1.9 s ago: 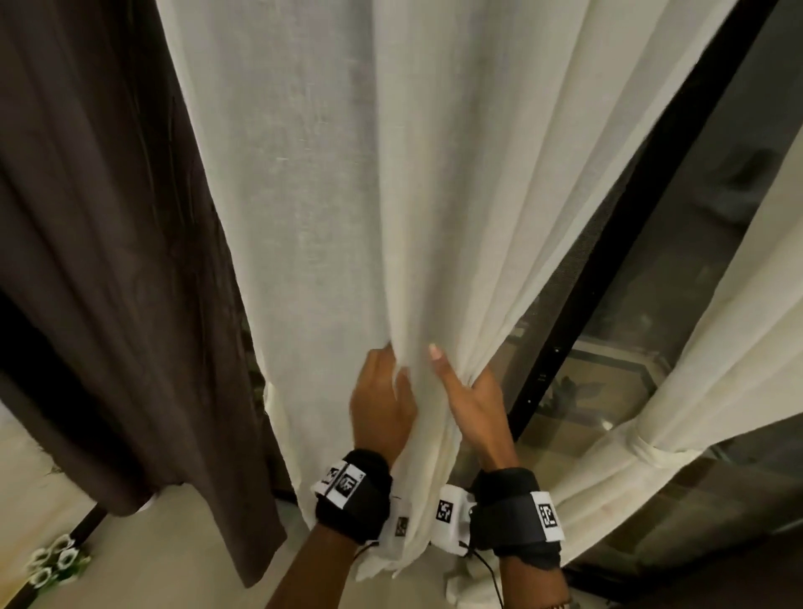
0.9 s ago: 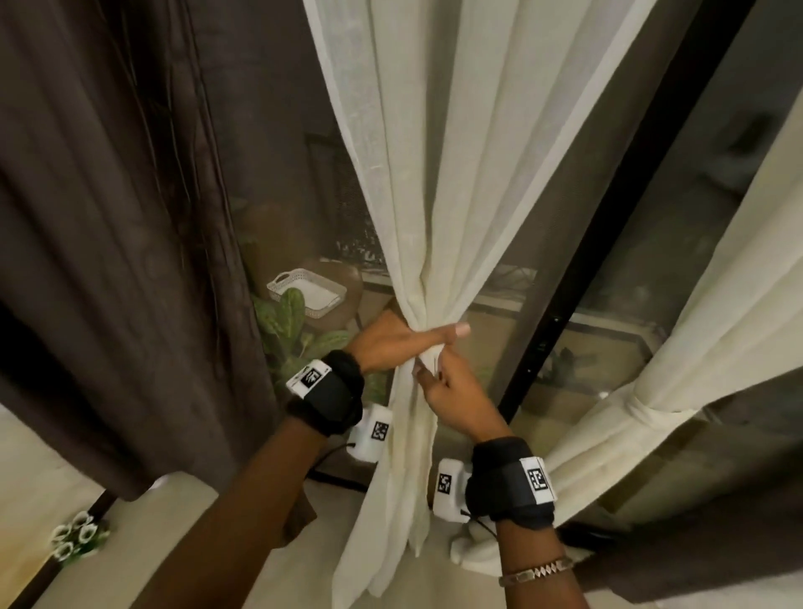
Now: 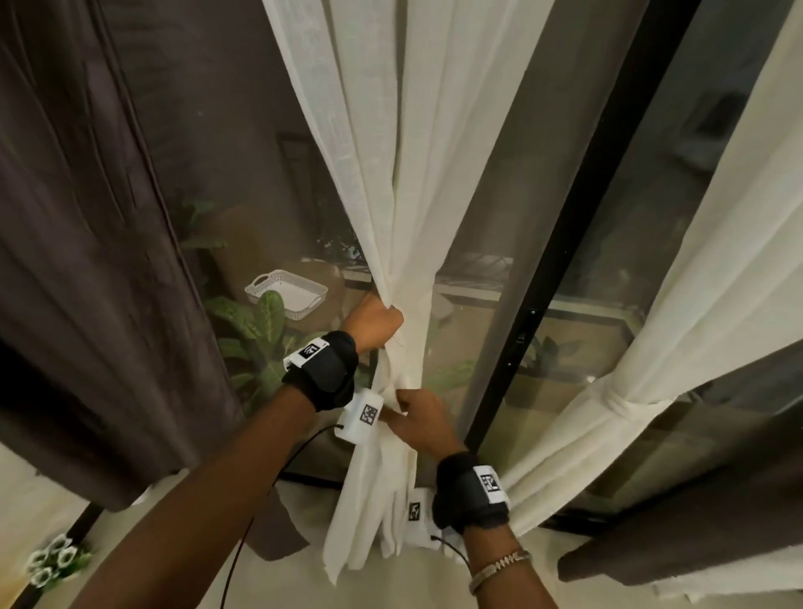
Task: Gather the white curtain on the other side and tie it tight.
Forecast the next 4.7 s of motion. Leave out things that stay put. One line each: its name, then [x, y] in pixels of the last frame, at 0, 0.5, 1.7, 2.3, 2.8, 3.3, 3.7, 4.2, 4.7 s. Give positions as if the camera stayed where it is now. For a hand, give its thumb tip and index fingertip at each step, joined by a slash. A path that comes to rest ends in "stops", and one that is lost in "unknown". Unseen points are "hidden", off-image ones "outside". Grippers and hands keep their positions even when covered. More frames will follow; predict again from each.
white sheer curtain: [404, 226] [399, 237] [393, 249] [436, 243] [435, 241] [425, 248] [420, 253] [413, 246] [321, 362]
white fabric tieback: [390, 396] [442, 382] [386, 371] [389, 369] [425, 359] [416, 370] [421, 370] [415, 360] [411, 388]
left hand: [390, 313]/[407, 294] [374, 341]/[385, 323] [393, 341]/[395, 335] [372, 402]/[402, 375] [435, 377]/[423, 365] [430, 371]/[425, 376] [424, 374]/[416, 373] [409, 349]/[390, 356] [267, 332]/[266, 350]
right hand: [377, 412]/[385, 421] [473, 392]/[474, 385] [404, 378]/[411, 353] [431, 347]/[435, 340] [435, 347]/[436, 336] [431, 367]/[432, 360] [430, 374]/[431, 365] [427, 346]/[442, 332] [288, 365]/[292, 369]

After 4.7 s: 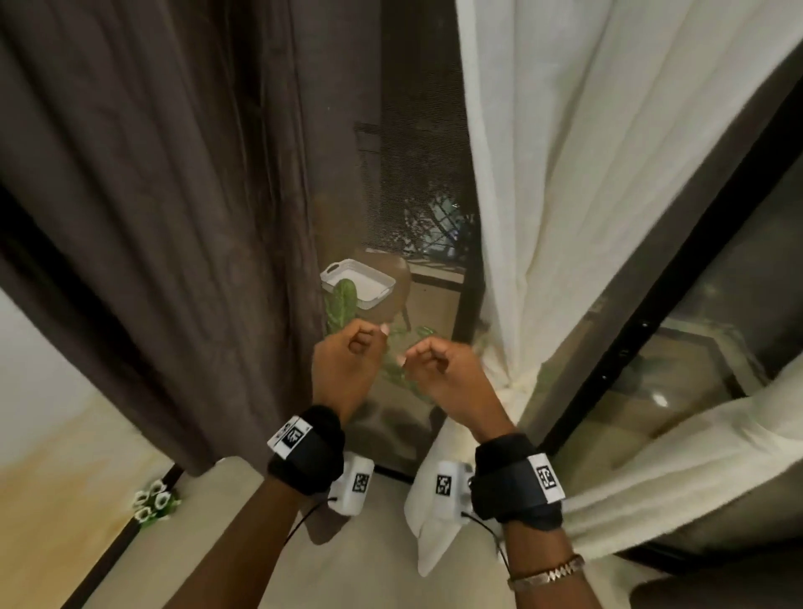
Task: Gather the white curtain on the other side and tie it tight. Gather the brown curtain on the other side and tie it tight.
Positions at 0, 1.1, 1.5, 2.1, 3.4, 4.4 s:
brown curtain: [182, 239] [126, 146] [73, 121] outside outside outside
left hand: [382, 326]/[380, 343] [152, 231]/[74, 203] [168, 236]/[135, 194] [93, 251]/[106, 238] outside [1, 148]/outside
right hand: [403, 360]/[407, 364] [266, 222]/[303, 209] [153, 217]/[201, 204] [54, 202]/[107, 200] [77, 155]/[105, 165] [51, 130]/[77, 130]

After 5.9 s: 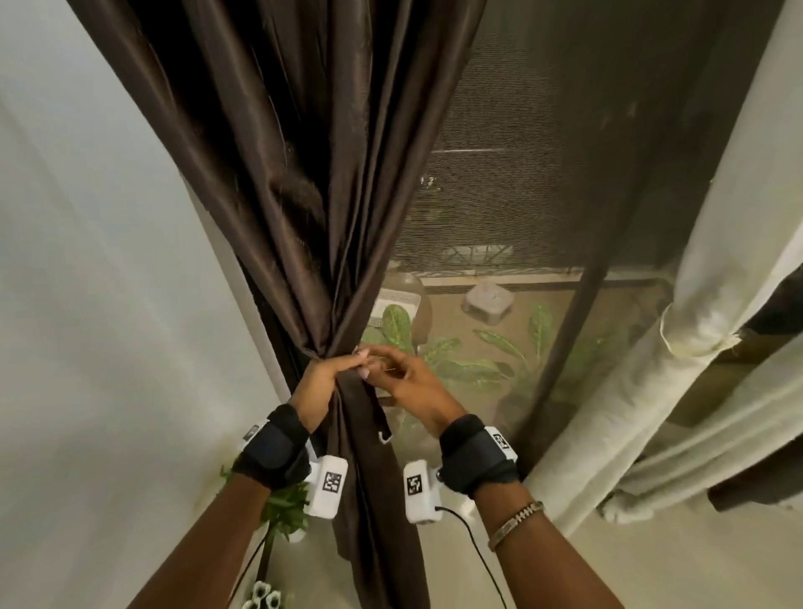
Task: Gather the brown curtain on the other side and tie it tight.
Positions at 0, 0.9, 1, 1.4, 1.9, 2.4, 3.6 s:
brown curtain: [320, 245] [320, 255] [321, 255] [346, 234] [342, 233] [339, 230] [351, 228]
brown fabric tieback: [378, 412] [395, 357] [390, 357] [362, 362] [338, 352] [343, 346] [350, 346]
left hand: [367, 356]/[374, 356] [366, 379]/[366, 375] [365, 374]/[362, 366] [351, 344]/[349, 341] [332, 358]/[324, 346] [333, 361]/[343, 342] [351, 345]/[355, 347]
right hand: [361, 376]/[360, 352] [409, 341]/[403, 339] [411, 348]/[402, 342] [366, 372]/[360, 370] [345, 362]/[344, 349] [356, 359]/[354, 338] [347, 377]/[370, 310]

